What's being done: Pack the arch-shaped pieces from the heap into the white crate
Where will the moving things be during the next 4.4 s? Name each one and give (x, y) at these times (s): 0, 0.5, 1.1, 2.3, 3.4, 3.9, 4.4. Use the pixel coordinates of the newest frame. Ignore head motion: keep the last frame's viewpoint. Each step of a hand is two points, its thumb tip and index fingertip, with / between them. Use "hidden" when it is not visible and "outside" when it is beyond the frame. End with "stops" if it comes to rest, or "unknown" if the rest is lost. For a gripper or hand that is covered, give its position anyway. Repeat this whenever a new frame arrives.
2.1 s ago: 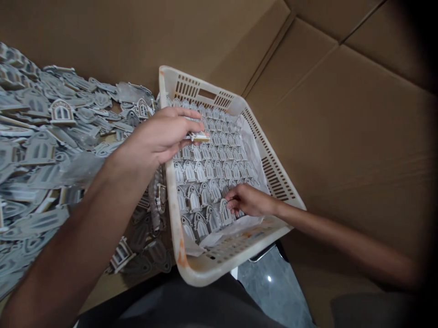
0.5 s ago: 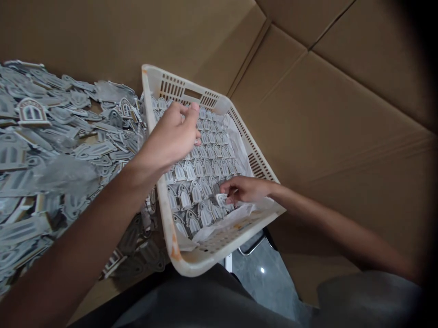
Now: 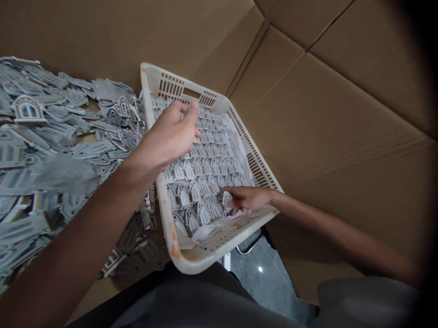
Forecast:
grey-white arch-shaped piece: hidden hidden hidden (221, 151) (231, 189) hidden hidden
left hand: (198, 101)/(198, 119) (199, 101)/(198, 117) (198, 104)/(197, 118) (220, 152)/(218, 144) unknown
right hand: (227, 209)/(223, 203) (220, 204)/(231, 205) (225, 207)/(232, 213) (224, 161)/(230, 157) (234, 198)/(235, 197) (216, 186)/(220, 190) (209, 172)/(213, 178)

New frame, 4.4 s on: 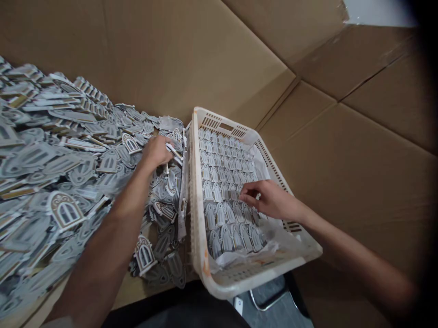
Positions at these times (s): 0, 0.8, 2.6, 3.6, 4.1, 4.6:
grey-white arch-shaped piece: (174, 151) (173, 122) (263, 224) hidden hidden hidden
grey-white arch-shaped piece: (174, 155) (171, 124) (183, 135) (257, 169) (272, 215) (271, 225)
grey-white arch-shaped piece: (175, 159) (170, 127) (182, 138) (235, 158) (229, 169) (237, 161)
left hand: (171, 156)/(174, 150) (181, 133)/(177, 118) (186, 133)/(185, 117) (250, 162)/(247, 157) (242, 154)/(240, 163) (248, 163)/(242, 161)
right hand: (240, 197)/(243, 203) (173, 133)/(184, 128) (274, 241)/(273, 239) (257, 180)/(255, 168) (281, 218)/(284, 221) (282, 236)/(282, 238)

